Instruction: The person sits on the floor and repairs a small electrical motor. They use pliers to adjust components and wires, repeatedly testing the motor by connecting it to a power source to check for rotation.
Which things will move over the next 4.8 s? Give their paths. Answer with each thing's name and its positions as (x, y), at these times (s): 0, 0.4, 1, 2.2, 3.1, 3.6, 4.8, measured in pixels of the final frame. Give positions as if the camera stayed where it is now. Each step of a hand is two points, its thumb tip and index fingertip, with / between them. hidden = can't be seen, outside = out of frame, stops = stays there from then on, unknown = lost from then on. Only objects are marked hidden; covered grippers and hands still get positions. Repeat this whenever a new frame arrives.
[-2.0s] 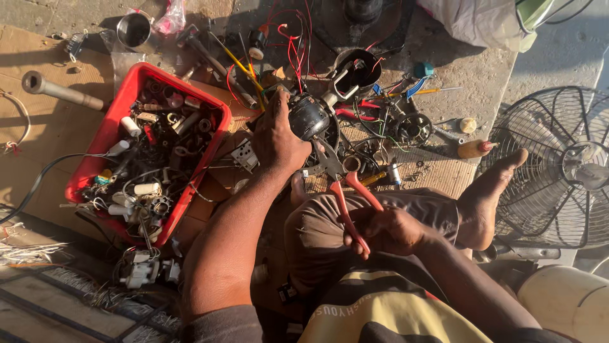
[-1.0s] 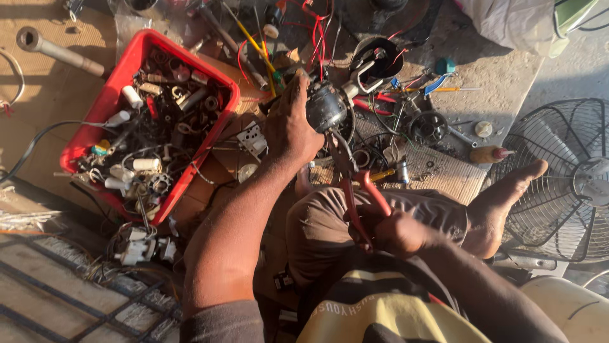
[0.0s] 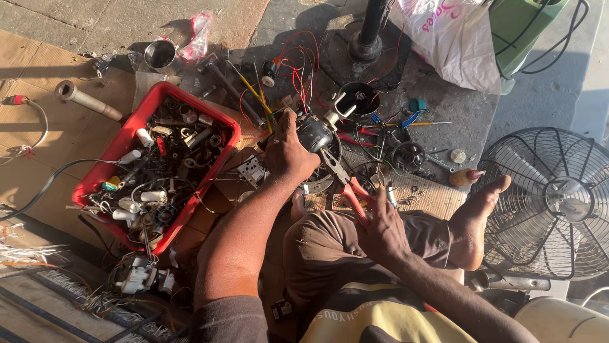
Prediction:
red-handled pliers: (351, 190) (351, 189) (350, 202) (353, 183) (350, 204) (348, 189) (356, 192)
left hand: (309, 152)/(291, 112) (315, 157)/(288, 112) (305, 154)/(290, 113) (308, 152)/(286, 109) (315, 160)/(286, 117) (310, 153)/(286, 110) (321, 155)/(290, 113)
right hand: (360, 220)/(377, 184) (373, 223)/(371, 206) (369, 254)/(359, 241) (369, 212)/(372, 193) (365, 248)/(358, 232) (357, 233)/(355, 205) (378, 223)/(373, 205)

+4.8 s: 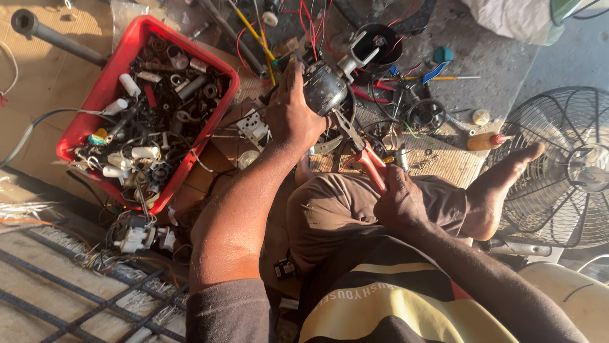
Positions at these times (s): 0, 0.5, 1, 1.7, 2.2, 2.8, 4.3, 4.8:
black electric fan motor: (323, 90) (322, 91) (324, 90) (322, 91) (318, 85) (324, 88) (320, 91) (287, 115)
red-handled pliers: (365, 154) (365, 156) (364, 160) (362, 165) (357, 155) (367, 153) (376, 169) (400, 236)
left hand: (329, 111)/(296, 60) (332, 113)/(295, 61) (323, 113)/(296, 61) (308, 107)/(294, 61) (322, 113)/(292, 58) (318, 111)/(298, 61) (327, 122)/(291, 57) (263, 140)/(261, 134)
right hand: (387, 187)/(382, 169) (387, 193)/(382, 174) (385, 205)/(379, 180) (378, 213)/(371, 204) (360, 197)/(365, 158) (386, 185)/(389, 162) (397, 204)/(387, 194) (439, 251)/(418, 234)

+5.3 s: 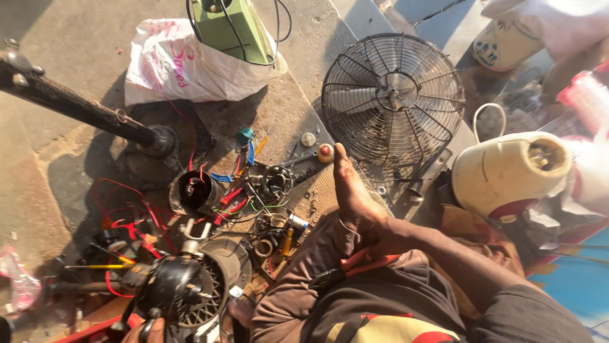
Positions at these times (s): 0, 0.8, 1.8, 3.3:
black electric fan motor: (176, 291) (234, 315) (201, 282) (196, 279)
left hand: (160, 317)/(157, 320) (188, 298)/(173, 309) (218, 280)/(154, 299) (221, 286)/(161, 282)
right hand: (366, 258)/(358, 256) (238, 291)/(232, 306) (217, 323)/(214, 335) (312, 217)/(319, 209)

